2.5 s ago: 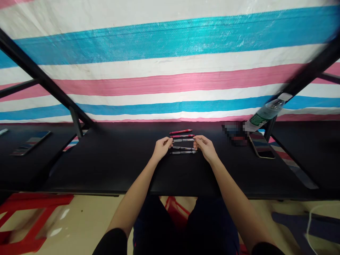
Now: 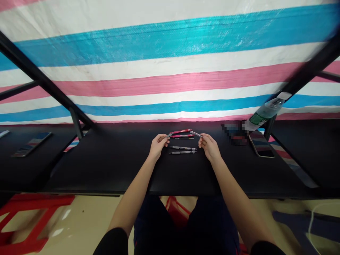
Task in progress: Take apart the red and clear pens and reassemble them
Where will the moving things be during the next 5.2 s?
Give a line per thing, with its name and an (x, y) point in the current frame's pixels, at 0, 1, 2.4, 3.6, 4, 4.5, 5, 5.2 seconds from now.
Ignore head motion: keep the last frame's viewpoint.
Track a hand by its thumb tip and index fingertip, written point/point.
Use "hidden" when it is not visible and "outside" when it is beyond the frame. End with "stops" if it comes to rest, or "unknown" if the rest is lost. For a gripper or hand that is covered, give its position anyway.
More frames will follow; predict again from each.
clear pen with gray grip: (196, 134) (200, 131) (198, 133) (198, 140) stops
thin pen ink refill: (184, 138) (184, 138) (184, 138) (184, 138) (184, 138) (186, 137) (192, 129) (190, 130)
right hand: (202, 136)/(202, 135) (202, 137)/(200, 132) (200, 137)/(198, 132) (197, 142)/(194, 137) (194, 140)/(193, 137) (194, 138)/(194, 140) (200, 135)/(199, 136) (200, 136)/(200, 137)

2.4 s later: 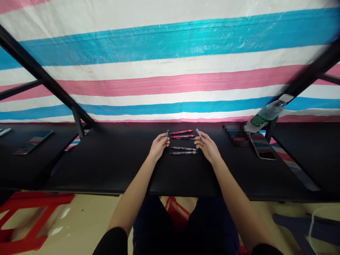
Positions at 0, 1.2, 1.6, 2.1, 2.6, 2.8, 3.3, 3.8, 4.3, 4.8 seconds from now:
clear pen with gray grip: (199, 134) (198, 141) (198, 141) (199, 140) (199, 141) (199, 142) (198, 141) (198, 140) (195, 142) (198, 140)
gray pen grip section: (167, 133) (170, 135) (170, 135) (170, 135) (170, 135) (171, 135) (172, 137) (174, 139) (176, 142) (169, 135)
thin pen ink refill: (185, 139) (185, 139) (185, 139) (187, 138) (193, 129) (191, 131) (185, 136) (178, 139) (182, 141) (176, 131)
left hand: (168, 137)/(167, 135) (169, 137)/(170, 137) (170, 137)/(170, 137) (170, 137)/(170, 137) (170, 137)/(170, 137) (171, 138)/(170, 136) (171, 136)/(171, 141) (174, 141)/(174, 139) (174, 138)/(174, 147) (168, 134)/(169, 137)
right hand: (201, 137)/(199, 132) (197, 143)/(195, 138) (194, 141)/(194, 138) (195, 139)/(195, 141) (201, 136)/(200, 137) (201, 137)/(201, 137) (198, 138)/(198, 138) (200, 138)/(199, 137) (194, 143)/(190, 139) (201, 137)/(199, 137)

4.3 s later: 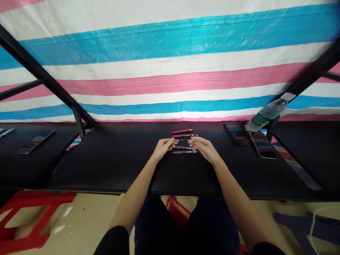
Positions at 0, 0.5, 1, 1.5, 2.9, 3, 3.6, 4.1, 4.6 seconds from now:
clear pen with gray grip: (195, 142) (199, 140) (200, 140) (198, 135) (196, 136) (191, 137) (193, 136) (185, 140) (185, 141)
gray pen grip section: (176, 141) (170, 134) (170, 134) (173, 136) (174, 138) (176, 139) (174, 137) (177, 140) (178, 142)
thin pen ink refill: (183, 140) (177, 130) (175, 128) (180, 132) (183, 137) hidden hidden hidden hidden
left hand: (175, 137)/(175, 146) (168, 134)/(169, 137) (170, 137)/(169, 135) (172, 137)/(171, 137) (173, 138)/(173, 138) (174, 139)/(174, 139) (172, 137)/(172, 137) (176, 140)/(175, 140) (176, 139)/(174, 143)
right hand: (195, 143)/(191, 138) (202, 136)/(200, 136) (200, 142)/(201, 143) (201, 137)/(202, 136) (204, 135)/(202, 135) (202, 136)/(199, 136) (205, 135)/(202, 135) (198, 139)/(193, 139) (196, 139)/(192, 143)

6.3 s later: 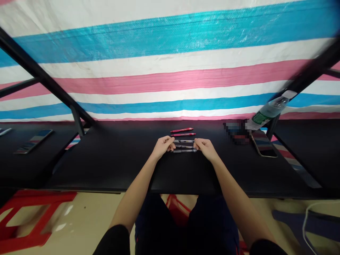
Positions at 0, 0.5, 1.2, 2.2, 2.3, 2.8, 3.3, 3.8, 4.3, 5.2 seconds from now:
clear pen with gray grip: (185, 141) (185, 141) (185, 139) (186, 140) (187, 140) (191, 139) (206, 138) (208, 137) (208, 139) (189, 140)
gray pen grip section: (177, 141) (177, 141) (177, 139) (178, 140) (179, 140) (182, 141) (198, 141) (200, 137) (201, 142) (181, 142)
left hand: (176, 137)/(173, 143) (176, 138)/(174, 143) (175, 138)/(174, 141) (175, 137)/(174, 145) (176, 138)/(175, 145) (179, 142)/(177, 143) (176, 139)/(176, 143) (176, 139)/(176, 143) (174, 138)/(174, 142) (178, 144)/(179, 144)
right hand: (195, 139)/(195, 148) (195, 138)/(197, 148) (198, 135)/(198, 146) (198, 135)/(198, 146) (198, 135)/(198, 145) (199, 135)/(195, 137) (222, 129)/(217, 136) (225, 131)/(224, 140) (222, 128)/(214, 131) (194, 138)/(192, 138)

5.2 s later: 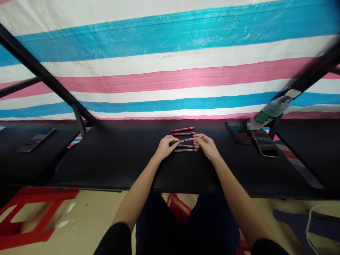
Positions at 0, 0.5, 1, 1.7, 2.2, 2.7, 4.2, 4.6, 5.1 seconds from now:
left hand: (179, 143)/(180, 143) (176, 142)/(177, 143) (173, 138)/(175, 136) (173, 141)/(176, 141) (172, 139)/(175, 139) (173, 138)/(176, 135) (175, 136)/(175, 138) (178, 140)/(177, 137) (178, 141)/(178, 143)

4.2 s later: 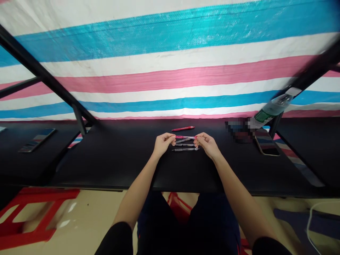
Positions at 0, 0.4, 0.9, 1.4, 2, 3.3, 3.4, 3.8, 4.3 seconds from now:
red and clear pen: (185, 137) (186, 138) (187, 139) (186, 138) (186, 139) (198, 133) stops
red pen grip section: (178, 137) (179, 137) (181, 139) (180, 138) (180, 139) (171, 134) stops
thin pen ink refill: hidden hidden hidden hidden hidden (179, 133) (179, 132) (179, 134) (186, 136)
left hand: (176, 136)/(175, 137) (178, 139)/(178, 136) (178, 140)/(178, 143) (177, 138)/(177, 140) (178, 138)/(177, 141) (169, 132)/(167, 134) stops
right hand: (197, 137)/(197, 138) (197, 137)/(192, 137) (198, 136)/(193, 138) (198, 137)/(193, 138) (196, 138)/(192, 138) (203, 133)/(201, 134) stops

